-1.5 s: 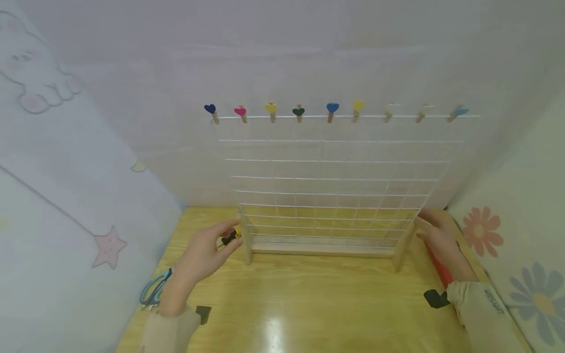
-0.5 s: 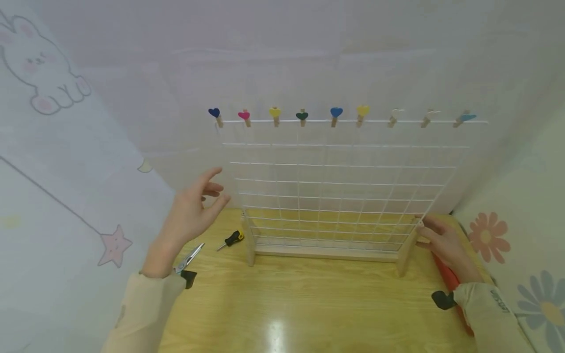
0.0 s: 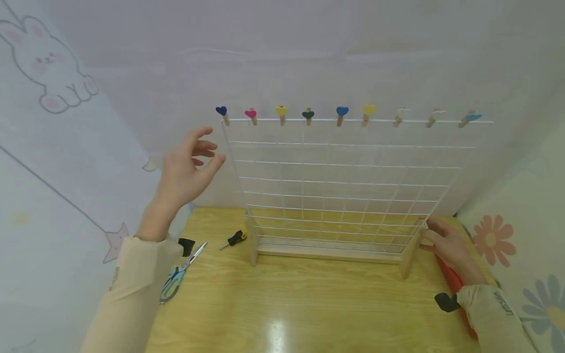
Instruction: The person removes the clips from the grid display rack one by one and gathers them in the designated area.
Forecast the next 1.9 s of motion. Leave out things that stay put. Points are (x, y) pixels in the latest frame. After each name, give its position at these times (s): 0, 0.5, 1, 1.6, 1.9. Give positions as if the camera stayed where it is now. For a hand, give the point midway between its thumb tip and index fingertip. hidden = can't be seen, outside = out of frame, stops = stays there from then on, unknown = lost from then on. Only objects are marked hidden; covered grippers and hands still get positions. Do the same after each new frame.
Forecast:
left hand: (211, 144) (210, 113) (218, 108) (220, 108) (216, 100)

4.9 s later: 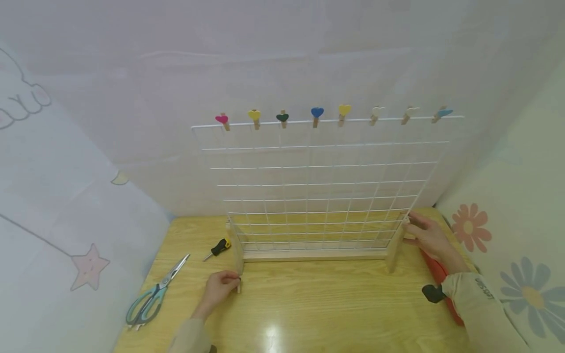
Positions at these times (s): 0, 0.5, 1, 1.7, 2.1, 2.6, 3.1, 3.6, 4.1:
left hand: (232, 279) (234, 279) (232, 279) (229, 278) (221, 275) (203, 250) (189, 221) (185, 189) (198, 155)

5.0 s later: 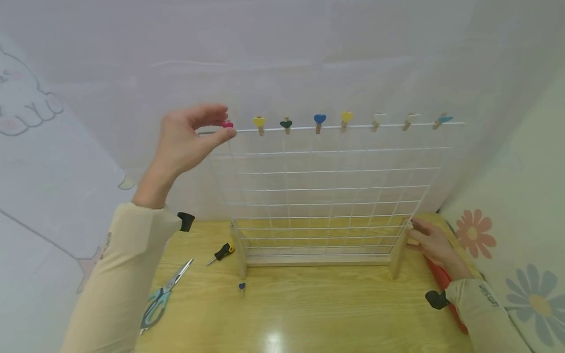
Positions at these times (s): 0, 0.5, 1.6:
left hand: (225, 122) (226, 124) (220, 112)

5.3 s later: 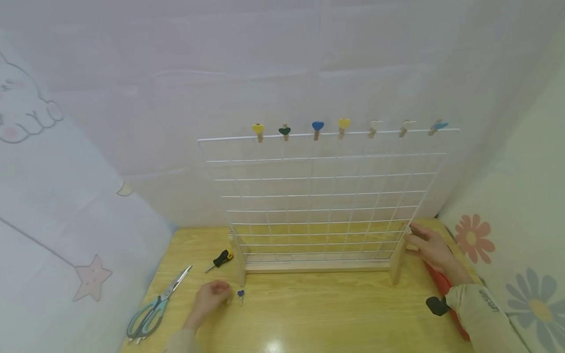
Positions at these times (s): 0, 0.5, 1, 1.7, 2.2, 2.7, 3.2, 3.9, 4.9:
left hand: (222, 289) (225, 292) (225, 292) (213, 274) (209, 228) (223, 179) (239, 138) (254, 127) (254, 125)

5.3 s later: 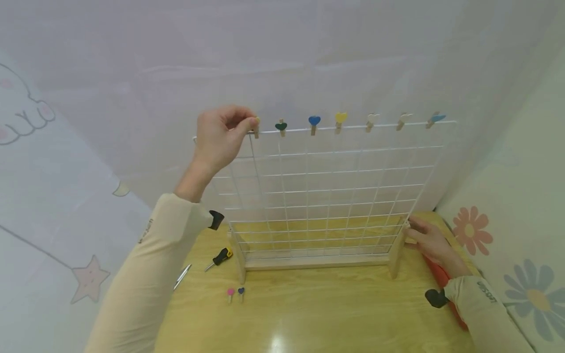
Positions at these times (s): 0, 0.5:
yellow heart wooden clip: (256, 128) (248, 115)
left hand: (250, 121) (241, 109)

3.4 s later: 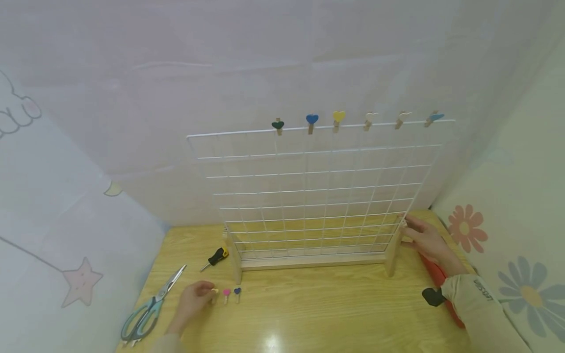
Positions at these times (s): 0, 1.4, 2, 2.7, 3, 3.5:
left hand: (207, 290) (206, 291) (199, 279) (217, 238) (232, 219) (249, 184)

